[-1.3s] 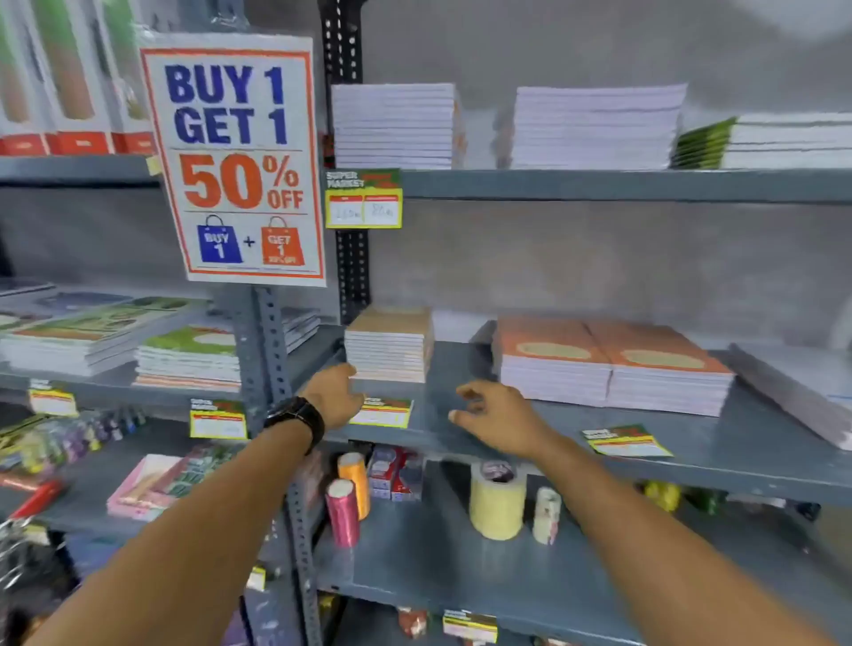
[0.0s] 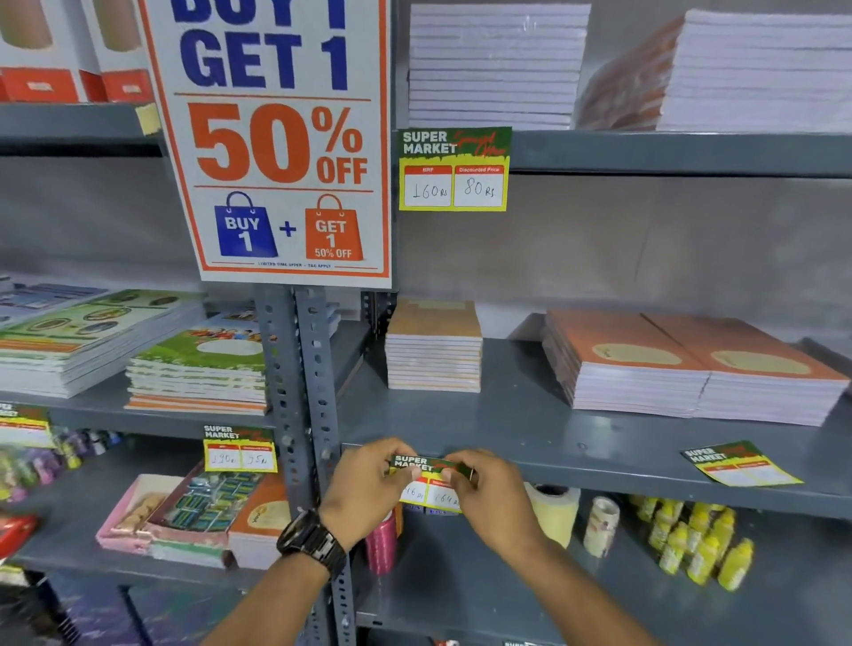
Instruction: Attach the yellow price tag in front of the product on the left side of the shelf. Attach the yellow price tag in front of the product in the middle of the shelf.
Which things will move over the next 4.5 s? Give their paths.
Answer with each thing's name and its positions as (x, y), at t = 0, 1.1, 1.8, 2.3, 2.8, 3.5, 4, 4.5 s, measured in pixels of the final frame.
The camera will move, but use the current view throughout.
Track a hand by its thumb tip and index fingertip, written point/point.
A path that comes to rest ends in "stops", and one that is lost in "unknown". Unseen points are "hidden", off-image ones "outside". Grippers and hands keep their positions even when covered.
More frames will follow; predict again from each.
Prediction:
yellow supermarket price tag: (740, 465) (740, 465) (740, 465) (740, 465) (745, 468) (794, 527) (774, 515) (768, 507)
left hand: (416, 469)/(416, 463) (415, 460)/(401, 446) (410, 453)/(398, 453) (537, 443)/(531, 418) (741, 472)/(705, 434) (776, 517)/(777, 505) (759, 509)/(746, 495) (753, 500)/(739, 485)
right hand: (447, 473)/(439, 466) (448, 461)/(461, 457) (436, 460)/(450, 452) (640, 434)/(646, 422) (751, 469)/(728, 433) (808, 530)/(829, 531) (787, 514)/(791, 512) (785, 509)/(812, 504)

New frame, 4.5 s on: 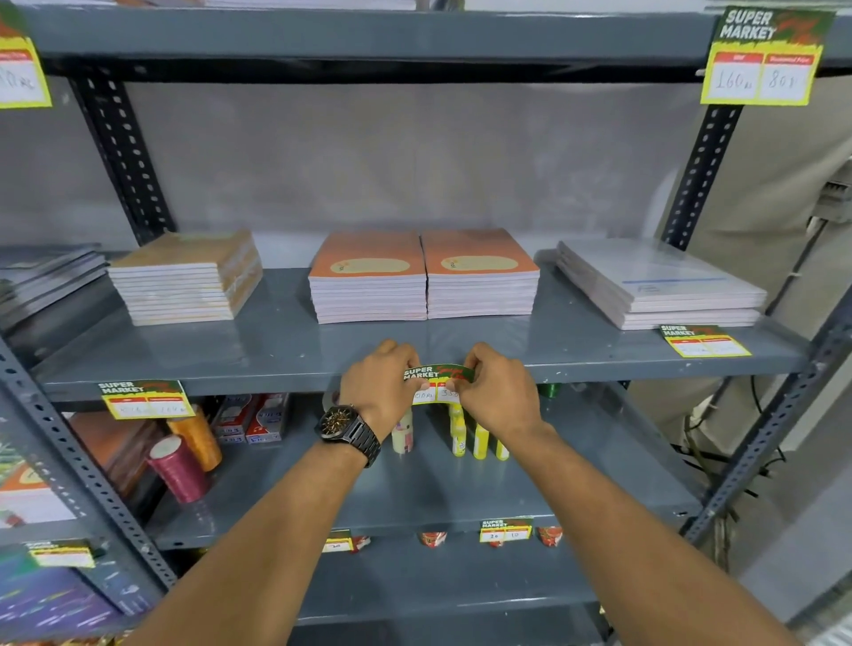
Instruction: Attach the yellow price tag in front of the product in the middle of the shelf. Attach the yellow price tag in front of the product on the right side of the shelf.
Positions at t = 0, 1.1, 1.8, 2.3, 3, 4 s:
yellow supermarket price tag: (703, 341) (703, 341) (693, 342) (724, 355) (713, 381) (711, 381)
left hand: (426, 380)/(414, 369) (473, 365)/(464, 349) (687, 333)/(654, 338) (709, 352)/(706, 336) (706, 368)/(696, 371) (702, 363)/(686, 354)
right hand: (454, 383)/(469, 376) (553, 365)/(564, 356) (709, 338)/(718, 324) (734, 340)/(732, 333) (724, 372)/(730, 367) (718, 371)/(747, 362)

